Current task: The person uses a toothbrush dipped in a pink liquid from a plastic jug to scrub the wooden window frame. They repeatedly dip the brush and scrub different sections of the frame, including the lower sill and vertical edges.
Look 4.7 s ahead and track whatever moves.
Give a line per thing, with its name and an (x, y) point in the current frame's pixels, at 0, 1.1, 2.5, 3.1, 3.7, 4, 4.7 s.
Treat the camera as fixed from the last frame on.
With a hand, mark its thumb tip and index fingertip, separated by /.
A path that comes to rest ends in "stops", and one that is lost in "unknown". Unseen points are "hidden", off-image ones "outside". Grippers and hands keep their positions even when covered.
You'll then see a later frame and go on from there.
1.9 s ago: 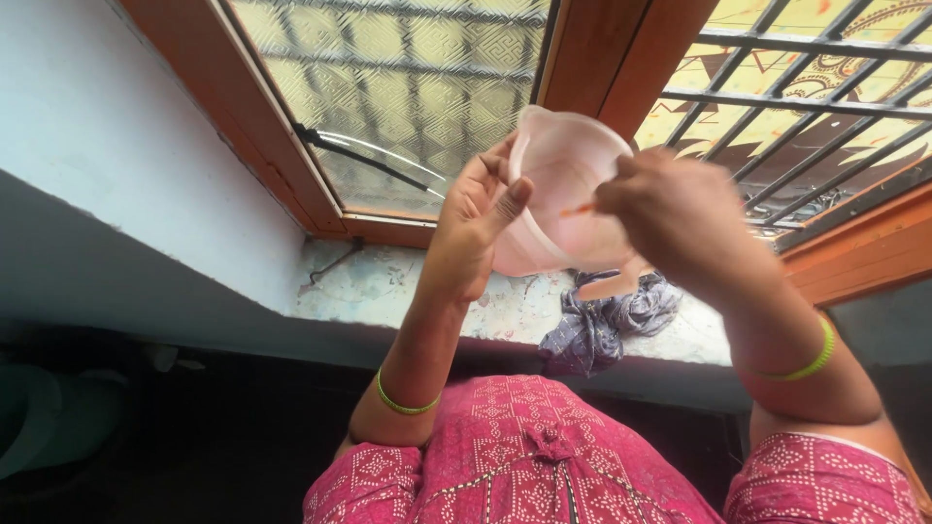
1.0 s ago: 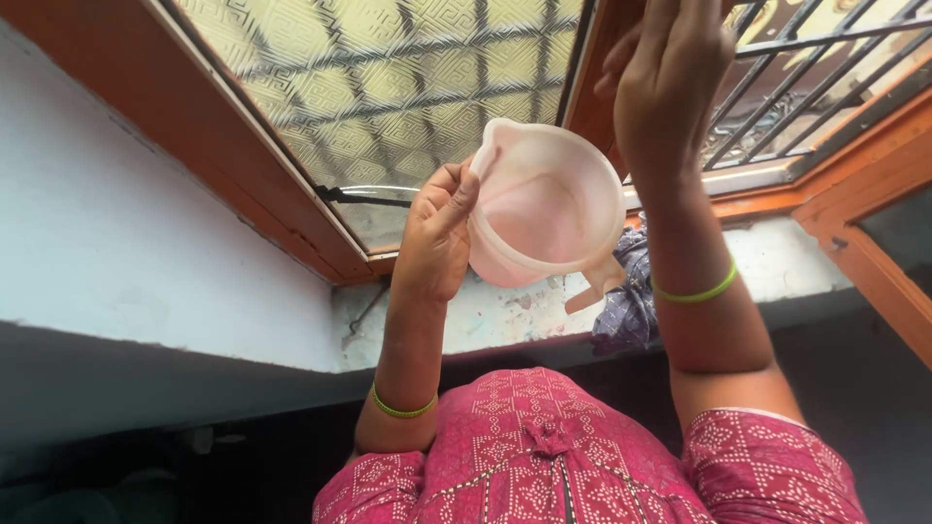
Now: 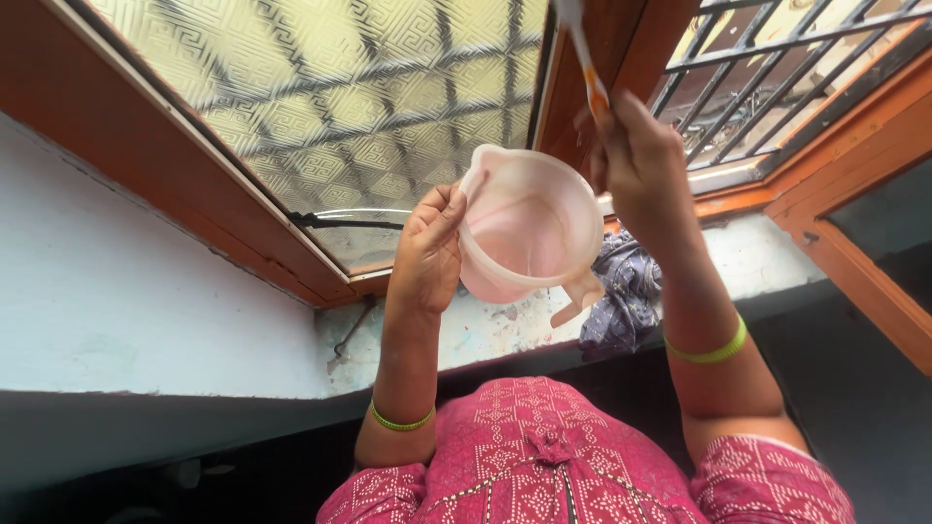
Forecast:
translucent pink plastic jug: (527, 227) (570, 188) (525, 221) (532, 223) (526, 182) (515, 207) (512, 225)
orange and white toothbrush: (594, 84) hidden (631, 52) (547, 254) (591, 122) (628, 13) (599, 84)
left hand: (453, 194)/(470, 186) (479, 149)/(502, 148) (452, 185)/(460, 184) (498, 203)/(499, 199) (437, 165)/(456, 153) (437, 179)/(456, 167) (444, 201)/(455, 190)
right hand: (601, 112)/(585, 127) outside (672, 67)/(652, 65) (570, 248)/(568, 250) outside/(648, 36) (647, 36)/(646, 4) (629, 120)/(629, 109)

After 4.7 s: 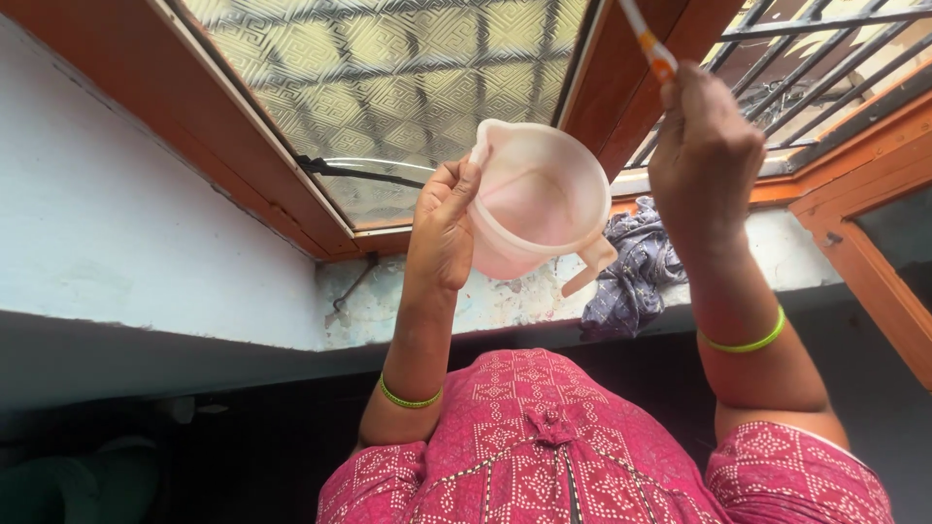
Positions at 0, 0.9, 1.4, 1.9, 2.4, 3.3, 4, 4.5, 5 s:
translucent pink plastic jug: (537, 201) (577, 218) (579, 219) (580, 219) (582, 182) (582, 203) (567, 217) (568, 227) (564, 240)
orange and white toothbrush: (655, 54) (699, 107) (675, 86) (600, 199) (727, 47) outside (620, 117) (621, 147) (614, 162)
left hand: (468, 169)/(480, 158) (516, 173)/(529, 172) (523, 171)/(527, 173) (528, 173)/(533, 172) (501, 156)/(510, 151) (520, 166)/(523, 161) (535, 180)/(537, 177) (537, 190)/(535, 191) (535, 200)/(539, 198)
right hand: (683, 98)/(684, 85) (736, 114)/(723, 120) (721, 75)/(699, 87) (653, 180)/(637, 182) (755, 68)/(736, 61) (668, 24)/outside (619, 148)/(623, 103) (622, 171)/(619, 134) (613, 186)/(613, 150)

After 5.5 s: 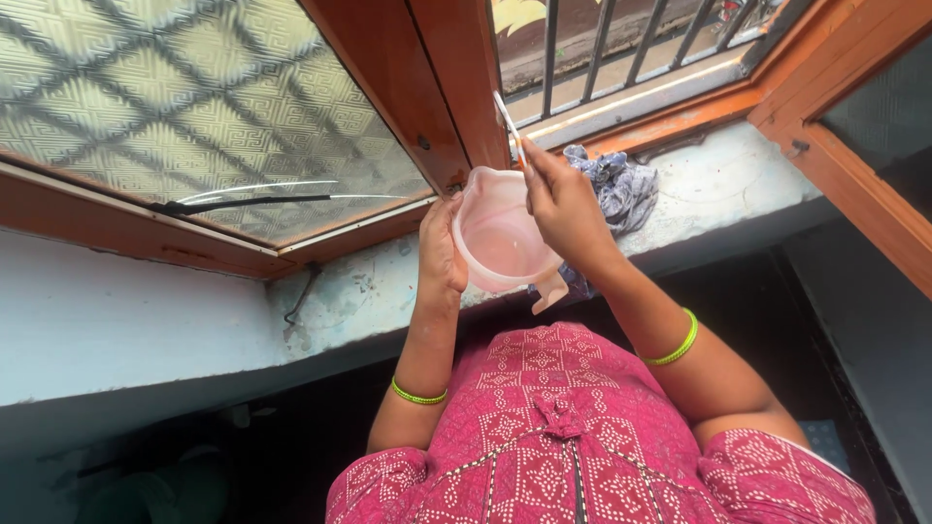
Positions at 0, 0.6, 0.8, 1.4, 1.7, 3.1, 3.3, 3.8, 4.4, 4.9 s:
translucent pink plastic jug: (501, 233) (497, 241) (493, 240) (486, 248) (483, 252) (464, 263) (466, 263) (474, 270) (476, 278) (485, 273)
orange and white toothbrush: (517, 143) (508, 111) (517, 158) (508, 160) (508, 172) (501, 174) (507, 179) (528, 204) (538, 211) (510, 279)
left hand: (456, 197)/(463, 190) (446, 206)/(456, 203) (444, 206)/(453, 205) (438, 214)/(441, 218) (435, 218)/(437, 226) (418, 238)/(415, 249) (420, 239)/(416, 249) (431, 242)/(425, 254) (435, 248)/(433, 259) (454, 237)/(455, 244)
right hand: (522, 166)/(515, 129) (523, 168)/(523, 124) (519, 177)/(516, 139) (518, 188)/(514, 153) (509, 194)/(509, 162) (512, 203)/(501, 208) (511, 206)/(501, 214) (530, 217)/(520, 228) (542, 223)/(529, 233) (539, 284)/(537, 280)

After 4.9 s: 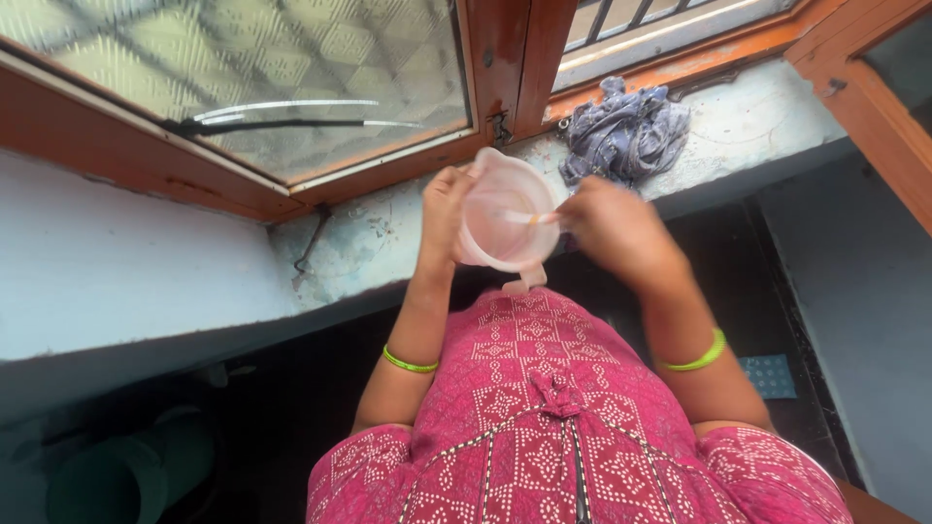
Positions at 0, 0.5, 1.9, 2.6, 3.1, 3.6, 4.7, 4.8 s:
translucent pink plastic jug: (505, 213) (529, 178) (493, 218) (486, 224) (486, 226) (484, 226) (448, 192) (426, 158)
orange and white toothbrush: (536, 218) (611, 77) (569, 84) (547, 91) (542, 122) (558, 118) (460, 183) (435, 126)
left hand: (473, 172)/(474, 180) (483, 129)/(481, 144) (443, 187)/(441, 203) (438, 195)/(435, 213) (440, 197)/(439, 214) (438, 197)/(439, 210) (386, 169)/(397, 155) (343, 155)/(352, 135)
right hand: (567, 224)/(564, 220) (665, 83)/(646, 74) (597, 65)/(591, 75) (578, 84)/(568, 86) (563, 114)/(558, 122) (583, 113)/(581, 118) (501, 177)/(489, 171) (489, 129)/(465, 111)

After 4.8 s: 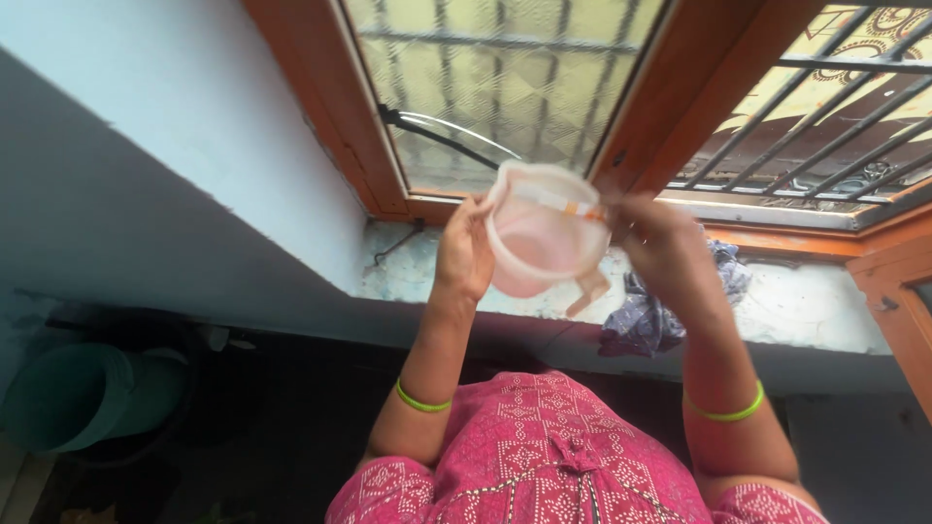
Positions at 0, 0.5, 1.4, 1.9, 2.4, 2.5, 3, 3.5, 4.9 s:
translucent pink plastic jug: (545, 230) (517, 168) (529, 189) (524, 180) (545, 170) (546, 163) (592, 176) (627, 183) (592, 170)
orange and white toothbrush: (575, 208) outside outside outside outside outside outside outside hidden
left hand: (484, 202)/(496, 191) (450, 145)/(465, 130) (471, 165)/(468, 153) (464, 156)/(463, 148) (479, 134)/(482, 132) (490, 126)/(492, 123) (547, 118)/(550, 124) (594, 118)/(593, 126) (571, 102)/(569, 110)
right hand: (616, 226)/(603, 207) (579, 29)/outside outside outside outside outside (804, 2)/outside outside outside

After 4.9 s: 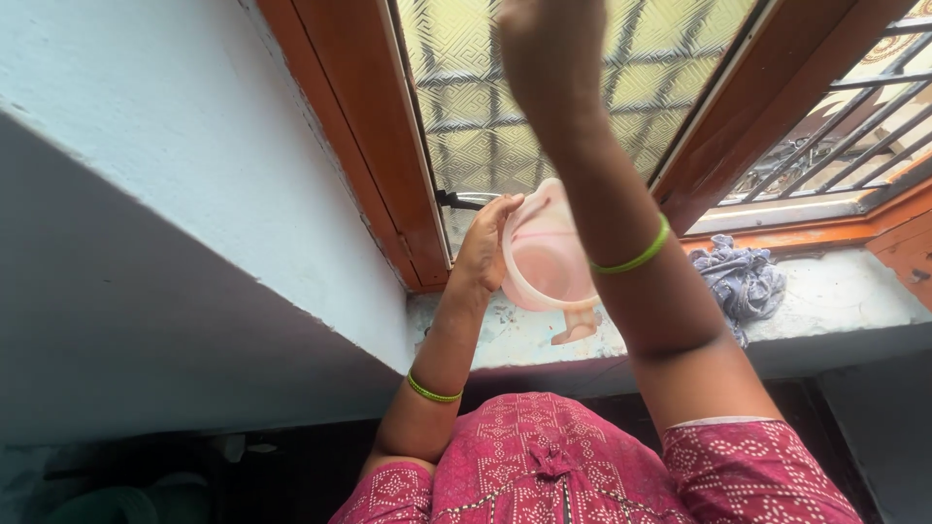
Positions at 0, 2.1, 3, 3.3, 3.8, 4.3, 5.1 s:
translucent pink plastic jug: (549, 250) (523, 253) (533, 261) (533, 265) (535, 274) (536, 278) (516, 280)
orange and white toothbrush: hidden hidden (586, 63) (580, 109) (685, 101) (648, 108) (594, 118)
left hand: (516, 195)/(516, 202) (463, 211)/(471, 214) (479, 219)/(489, 220) (483, 221)/(489, 226) (481, 228)/(489, 232) (486, 231)/(494, 236) (463, 238)/(471, 241)
right hand: outside (642, 47)/(621, 41) (597, 109)/(589, 86) (586, 132)/(580, 129) (673, 124)/(662, 125) (693, 111)/(694, 100) (601, 150)/(587, 142)

